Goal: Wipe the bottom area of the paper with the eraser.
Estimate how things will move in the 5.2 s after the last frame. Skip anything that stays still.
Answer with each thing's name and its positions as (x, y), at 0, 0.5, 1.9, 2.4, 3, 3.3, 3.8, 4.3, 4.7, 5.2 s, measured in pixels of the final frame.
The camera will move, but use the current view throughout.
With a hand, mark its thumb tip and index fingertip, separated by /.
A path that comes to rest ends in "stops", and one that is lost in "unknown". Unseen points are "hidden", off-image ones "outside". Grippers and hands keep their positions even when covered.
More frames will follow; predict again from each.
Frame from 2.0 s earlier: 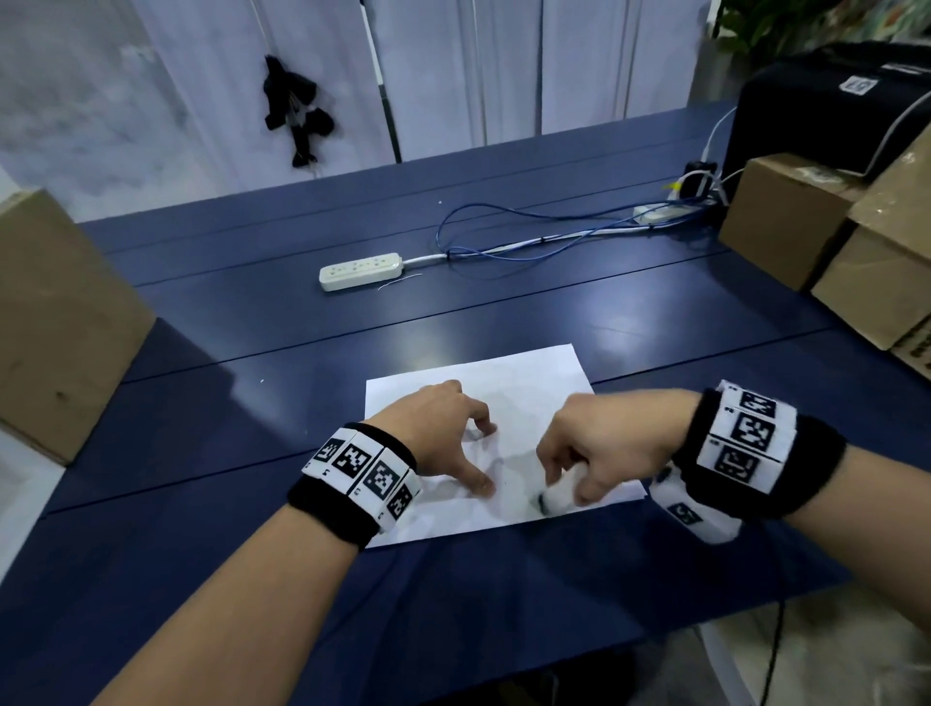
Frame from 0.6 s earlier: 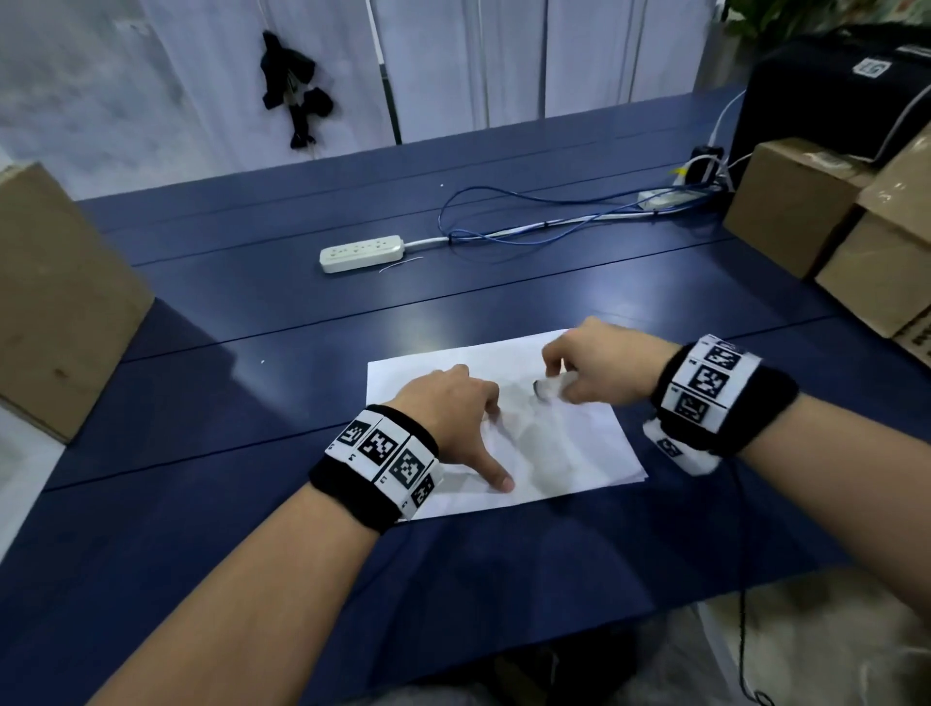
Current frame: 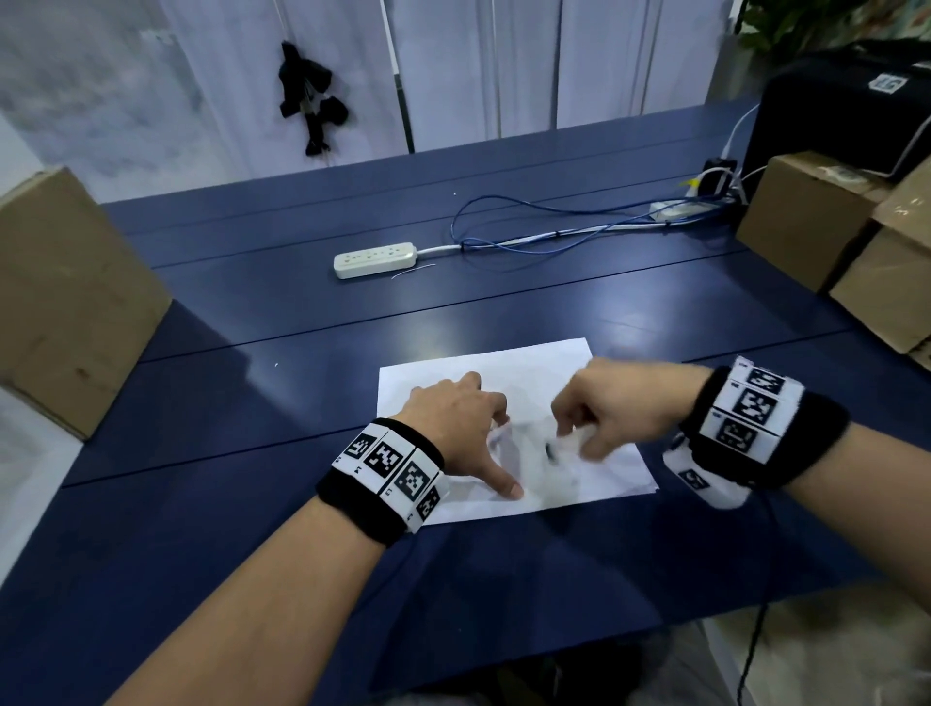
white eraser: (564, 447) (583, 472) (570, 403) (570, 406) (582, 470) (577, 448) (594, 482) (577, 399) (574, 402) (579, 414)
right hand: (584, 450)/(568, 437) (602, 473)/(577, 462) (576, 415)/(569, 404) (577, 413)/(573, 405) (601, 471)/(575, 457) (596, 451)/(576, 438) (613, 479)/(585, 466) (576, 411)/(585, 402) (578, 415)/(580, 403) (590, 424)/(591, 412)

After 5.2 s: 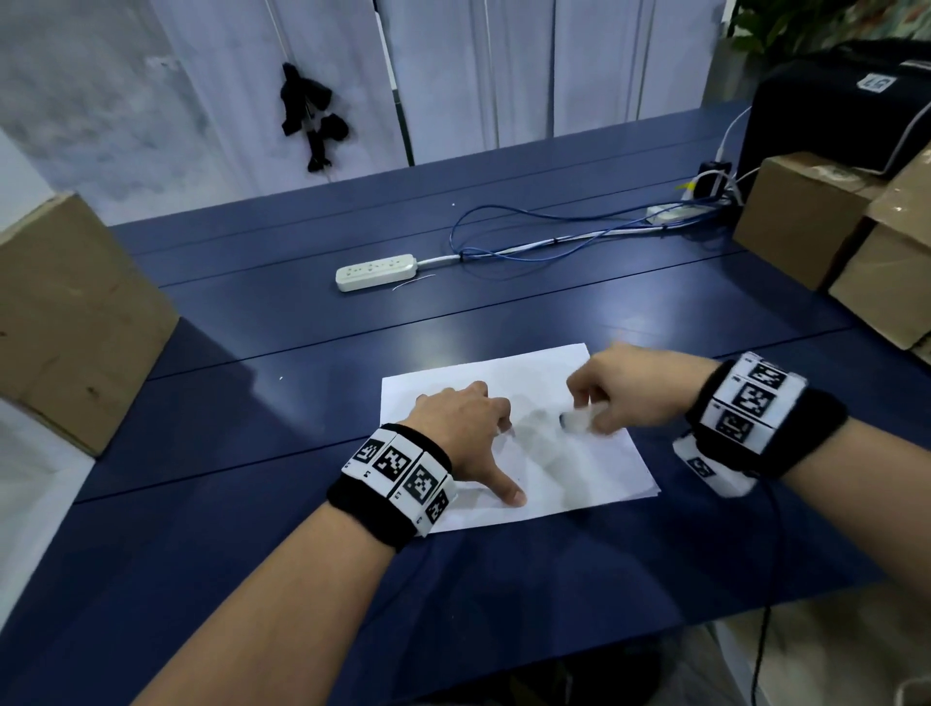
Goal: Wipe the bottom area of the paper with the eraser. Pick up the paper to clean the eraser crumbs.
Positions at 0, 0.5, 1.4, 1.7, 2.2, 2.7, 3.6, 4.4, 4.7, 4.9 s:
white eraser: (579, 419) (591, 482) (595, 477) (619, 409) (686, 393) hidden hidden hidden hidden hidden
white paper: (516, 437) (516, 437) (516, 437) (516, 437) (516, 437) (502, 438) (508, 445) (529, 455) stops
left hand: (523, 504)/(501, 431) (524, 505)/(501, 431) (523, 503)/(501, 430) (523, 502)/(505, 429) (446, 430)/(416, 397) (444, 433)/(400, 425) (440, 438)/(391, 430) (455, 445)/(388, 444) (465, 444)/(401, 432) (464, 446)/(403, 435)
right hand: (590, 429)/(591, 417) (617, 485)/(592, 472) (616, 481)/(596, 463) (626, 427)/(617, 411) (688, 405)/(714, 399) (564, 381)/(585, 377) (578, 398)/(599, 375) (611, 436)/(610, 420) (622, 397)/(625, 392) (600, 403)/(605, 387)

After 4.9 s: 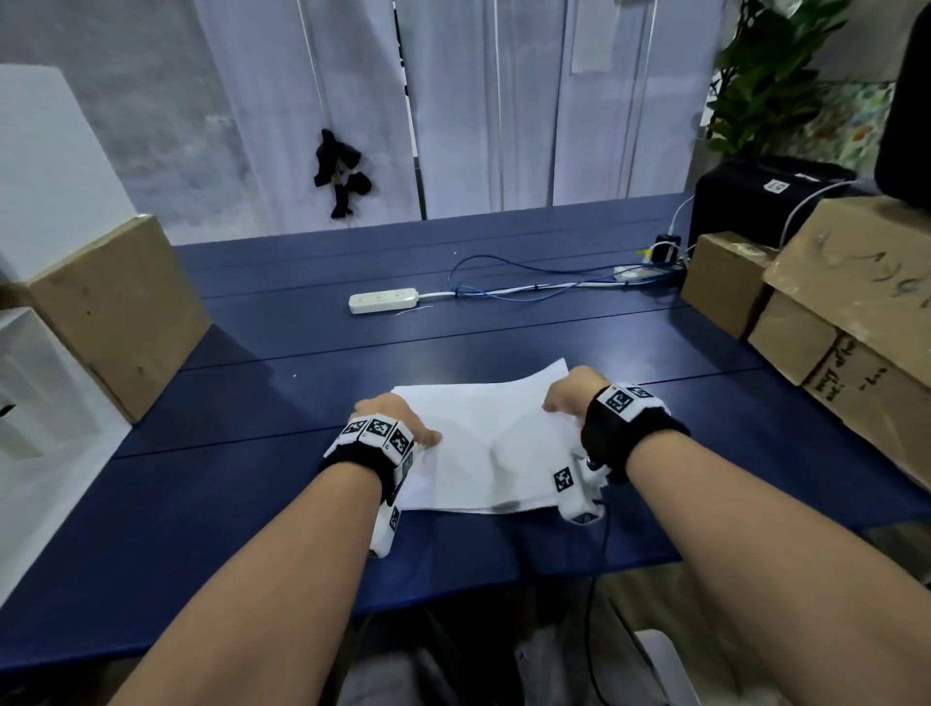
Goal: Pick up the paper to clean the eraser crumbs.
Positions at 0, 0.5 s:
white paper: (487, 443) (510, 486)
left hand: (441, 434)/(392, 424) (428, 445)/(399, 471)
right hand: (551, 405)/(559, 397) (595, 465)/(583, 446)

